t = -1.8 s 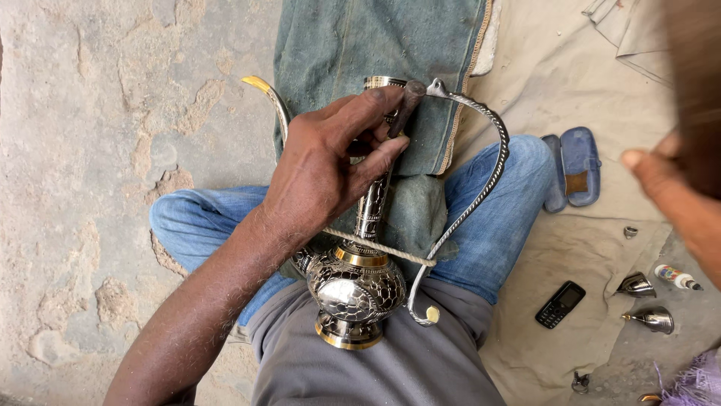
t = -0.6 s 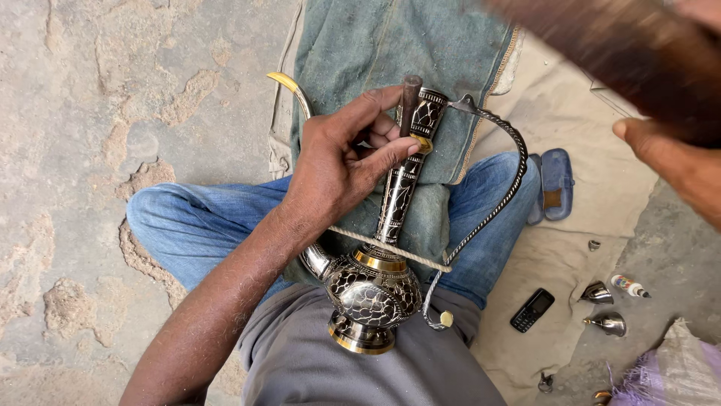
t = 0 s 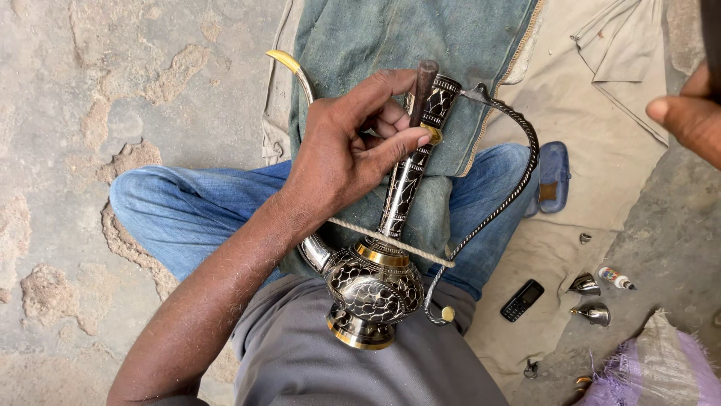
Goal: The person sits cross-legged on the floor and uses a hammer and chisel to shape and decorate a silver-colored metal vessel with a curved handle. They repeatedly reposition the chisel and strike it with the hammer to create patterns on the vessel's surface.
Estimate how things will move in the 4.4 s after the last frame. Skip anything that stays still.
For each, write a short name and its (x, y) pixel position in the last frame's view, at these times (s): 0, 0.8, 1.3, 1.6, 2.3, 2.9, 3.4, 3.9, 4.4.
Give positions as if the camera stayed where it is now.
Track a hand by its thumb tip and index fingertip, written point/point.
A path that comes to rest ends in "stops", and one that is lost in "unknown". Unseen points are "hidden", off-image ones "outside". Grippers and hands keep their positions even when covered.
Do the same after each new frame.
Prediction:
metal chisel: (421, 96) (433, 106) (404, 170) (407, 180) (415, 189) (405, 188) (405, 191) (395, 194) (389, 201)
wooden mallet stick: (712, 39) (693, 182) (681, 279) (690, 155) (720, 185) outside (625, 204) (653, 217) (718, 215)
left hand: (427, 140)/(423, 77) (433, 144)/(432, 83) (402, 209)/(404, 166) (397, 215)/(410, 160) (402, 217)/(425, 166) (396, 214)/(418, 166) (397, 222)/(412, 176) (387, 221)/(398, 182) (385, 222)/(380, 195)
right hand: (613, 128)/(640, 96) (633, 153)/(659, 136) (666, 268)/(711, 216) (648, 275)/(672, 257) (675, 277)/(700, 259) (716, 265)/outside (690, 276)/(679, 277) (706, 269)/outside (705, 260)/outside

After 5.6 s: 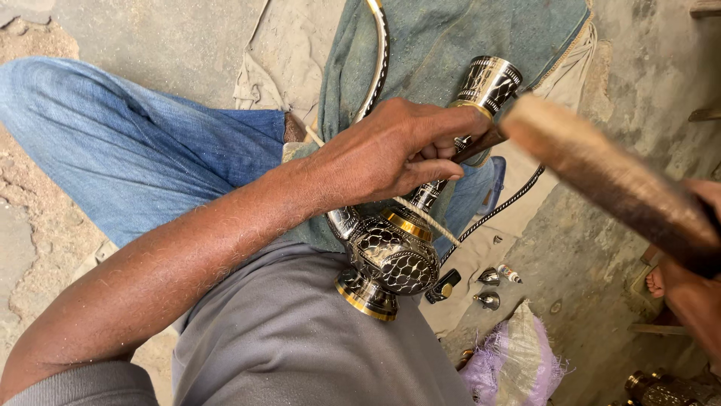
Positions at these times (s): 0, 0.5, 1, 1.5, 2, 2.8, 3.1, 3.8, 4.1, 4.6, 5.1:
metal chisel: (475, 147) (479, 147) (480, 149) (402, 72) (312, 111) (395, 200) (452, 295) (463, 278) (489, 299) (481, 299) (485, 303)
wooden mallet stick: (614, 186) (622, 169) (657, 154) (635, 175) (424, 300) (424, 300) (417, 298) (524, 290) (538, 276) (495, 266) (498, 261)
left hand: (465, 179)/(491, 125) (467, 177)/(491, 121) (465, 179)/(487, 127) (414, 136)/(408, 79) (335, 140)/(321, 108) (404, 250)/(406, 210) (444, 317)/(459, 287) (451, 306)/(468, 269) (472, 323)/(497, 285) (458, 318)/(490, 280) (461, 320)/(493, 288)
right hand: (647, 244)/(670, 238) (639, 248)/(662, 233) (639, 246)/(662, 224) (564, 234)/(593, 215) (517, 287)/(536, 267) (525, 275)/(540, 248) (421, 258)/(436, 223) (493, 301)/(507, 249) (491, 292)/(506, 291) (501, 285)/(505, 278) (491, 291)/(492, 281)

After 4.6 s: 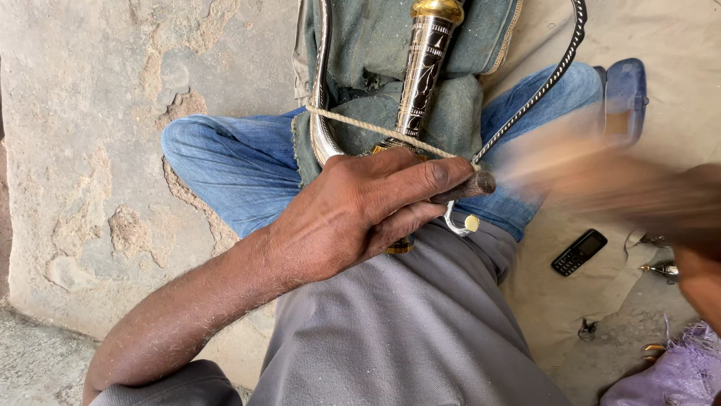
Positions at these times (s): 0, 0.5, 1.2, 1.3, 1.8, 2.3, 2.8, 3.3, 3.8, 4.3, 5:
metal chisel: (462, 189) (463, 192) (471, 200) (464, 185) (481, 179) (480, 175) (484, 179) (484, 173) (480, 169) (484, 165) (482, 163)
wooden mallet stick: (625, 189) (644, 185) (625, 214) (542, 222) (672, 195) (696, 205) (692, 200) (699, 208) (621, 193) (693, 175) (634, 182)
left hand: (436, 218)/(467, 163) (436, 219)/(466, 169) (447, 224)/(477, 175) (441, 216)/(469, 160) (452, 205)/(490, 157) (462, 207)/(501, 152) (449, 203)/(501, 160) (453, 199)/(505, 152) (459, 200)/(502, 149) (459, 194)/(505, 143) (457, 196)/(504, 139)
right hand: (651, 218)/(661, 208) (644, 232)/(650, 220) (610, 244)/(641, 208) (581, 253)/(596, 209) (641, 245)/(650, 242) (642, 246)/(655, 232) (664, 252)/(678, 231) (651, 249)/(671, 238) (642, 241)/(652, 216) (629, 223)/(645, 195) (643, 225)/(662, 217)

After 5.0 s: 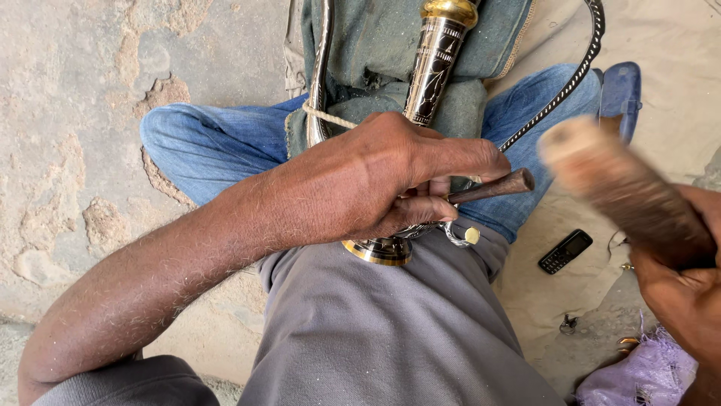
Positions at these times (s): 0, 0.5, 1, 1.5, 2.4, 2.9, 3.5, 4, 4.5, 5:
metal chisel: (490, 188) (491, 184) (492, 191) (478, 168) (484, 174) (487, 181) (489, 188) (464, 158) (428, 158) (431, 155)
wooden mallet stick: (625, 194) (697, 218) (640, 200) (543, 229) (716, 227) (648, 199) (694, 211) (602, 212) (654, 144) (617, 151)
left hand: (462, 219)/(515, 167) (463, 220)/(515, 168) (464, 221)/(522, 172) (450, 203)/(490, 144) (456, 208)/(512, 157) (454, 211)/(515, 168) (457, 215)/(518, 168) (438, 198)/(480, 147) (418, 197)/(434, 137) (420, 192)/(441, 117)
right hand: (631, 236)/(648, 228) (631, 244)/(651, 226) (647, 259)/(664, 243) (576, 275)/(594, 237) (651, 236)/(677, 212) (625, 249)/(646, 220) (636, 253)/(663, 246) (572, 250)/(598, 219) (648, 216)/(660, 203) (668, 198)/(669, 195)

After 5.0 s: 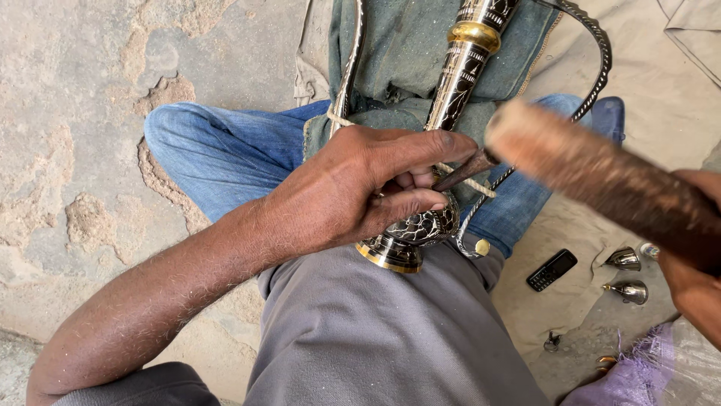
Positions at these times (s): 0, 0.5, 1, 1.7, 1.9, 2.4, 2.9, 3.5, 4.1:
metal chisel: (463, 173) (467, 176) (469, 185) (471, 188) (473, 184) (472, 185) (462, 183) (448, 142) (451, 151)
wooden mallet stick: (608, 180) (675, 168) (616, 206) (663, 214) (627, 200) (690, 215) (658, 221) (690, 86) (597, 156)
left hand: (450, 206)/(477, 139) (442, 210)/(479, 149) (445, 212)/(492, 160) (444, 217)/(500, 171) (446, 212)/(504, 163) (445, 211)/(502, 160) (443, 205)/(487, 162) (433, 188)/(456, 121) (434, 191)/(465, 119)
right hand: (653, 226)/(655, 223) (635, 243)/(640, 250) (627, 245)/(634, 237) (627, 259)/(631, 250) (652, 246)/(645, 238) (673, 273)/(660, 247) (621, 260)/(635, 237) (656, 217)/(664, 215) (630, 208)/(638, 204)

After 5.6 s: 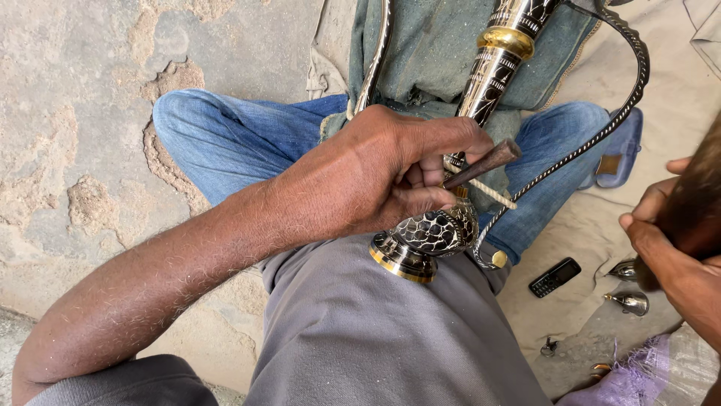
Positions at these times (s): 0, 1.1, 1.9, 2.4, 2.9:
metal chisel: (481, 167) (474, 166) (470, 165) (468, 168) (463, 163)
wooden mallet stick: (693, 203) (613, 177) (687, 141) hidden hidden
left hand: (460, 210)/(489, 151) (451, 206)/(486, 140) (443, 211)/(481, 146) (442, 211)/(478, 146) (438, 207)/(470, 144)
right hand: (638, 220)/(658, 198) (639, 232)/(643, 225) (678, 217)/(648, 196) unknown

